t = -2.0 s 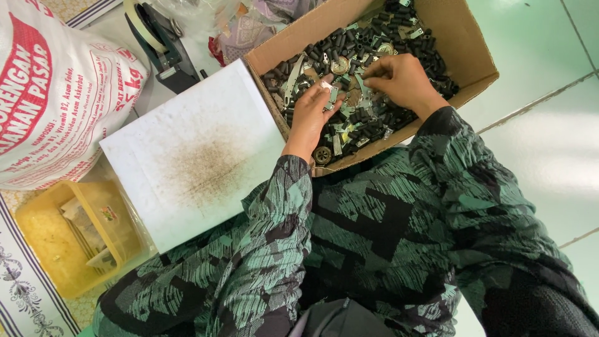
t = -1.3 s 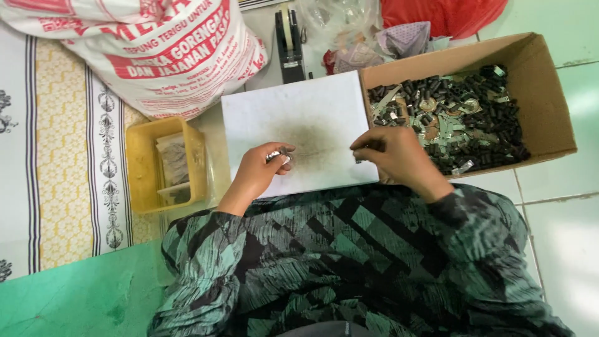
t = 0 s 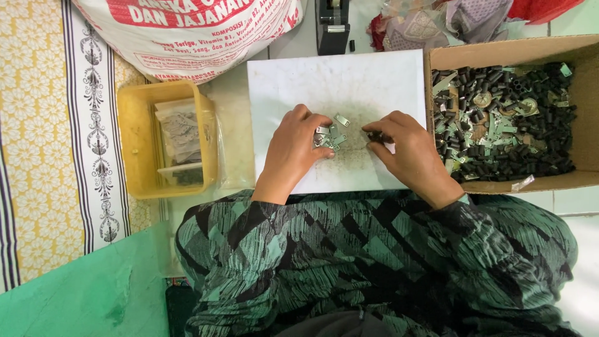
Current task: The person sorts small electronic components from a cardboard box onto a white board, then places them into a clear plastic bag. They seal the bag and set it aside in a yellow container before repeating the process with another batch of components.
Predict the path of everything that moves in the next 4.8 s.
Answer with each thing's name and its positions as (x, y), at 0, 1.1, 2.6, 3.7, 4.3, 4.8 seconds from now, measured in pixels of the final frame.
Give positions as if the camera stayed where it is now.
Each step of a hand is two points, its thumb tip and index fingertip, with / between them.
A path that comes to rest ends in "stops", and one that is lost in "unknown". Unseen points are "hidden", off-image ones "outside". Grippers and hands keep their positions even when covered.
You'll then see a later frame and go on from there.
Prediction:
bunch of small metal clips: (329, 135) (337, 137) (336, 140) (341, 146) stops
small flat metal clip: (373, 136) (350, 115) hidden hidden hidden hidden
small flat metal clip: hidden hidden hidden (330, 121) (349, 117) (350, 122)
left hand: (329, 154)/(327, 124) (330, 121)/(339, 105) (328, 133)/(324, 128) (338, 117)/(339, 109) (331, 130)/(333, 118) (339, 136)/(335, 124)
right hand: (371, 146)/(368, 131) (353, 113)/(355, 104) (352, 127)/(355, 125) (350, 118)/(346, 109) (359, 114)/(357, 106) (356, 129)/(359, 122)

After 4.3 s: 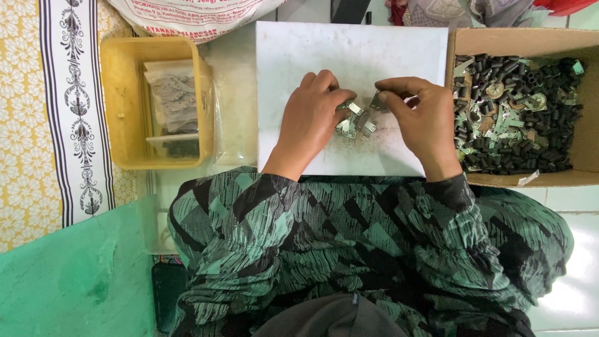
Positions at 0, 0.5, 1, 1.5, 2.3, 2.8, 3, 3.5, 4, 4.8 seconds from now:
small flat metal clip: (377, 98) (378, 104) (394, 104) (394, 104) (394, 104) (394, 104) (384, 107) (378, 102) stops
small flat metal clip: hidden hidden (358, 115) (358, 88) (339, 107) (349, 107) (351, 107) (350, 103) stops
left hand: (345, 111)/(349, 98) (353, 119)/(350, 106) (361, 114)/(351, 113) (353, 92)/(355, 90) (333, 112)/(335, 100) (354, 117)/(349, 97) (357, 120)/(354, 98) (344, 109)/(347, 92) (354, 111)/(355, 93) (345, 127)/(345, 116)
right hand: (378, 97)/(378, 87) (373, 113)/(378, 105) (380, 123)/(387, 117) (374, 117)/(377, 118) (364, 109)/(365, 103) (388, 116)/(390, 96) (383, 118)/(385, 99) (372, 109)/(375, 92) (385, 113)/(390, 95) (365, 134)/(371, 132)

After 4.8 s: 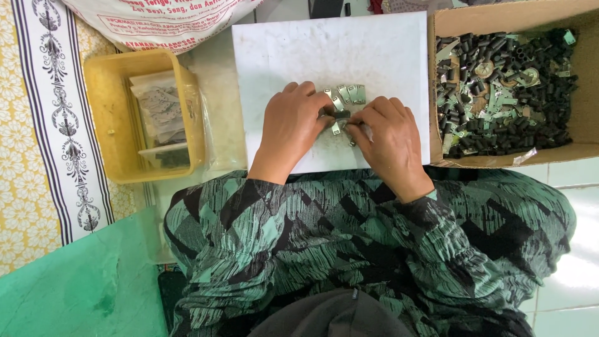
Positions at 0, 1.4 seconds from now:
left hand: (329, 120)/(328, 109) (321, 100)/(318, 87)
right hand: (349, 126)/(355, 123) (359, 115)/(363, 105)

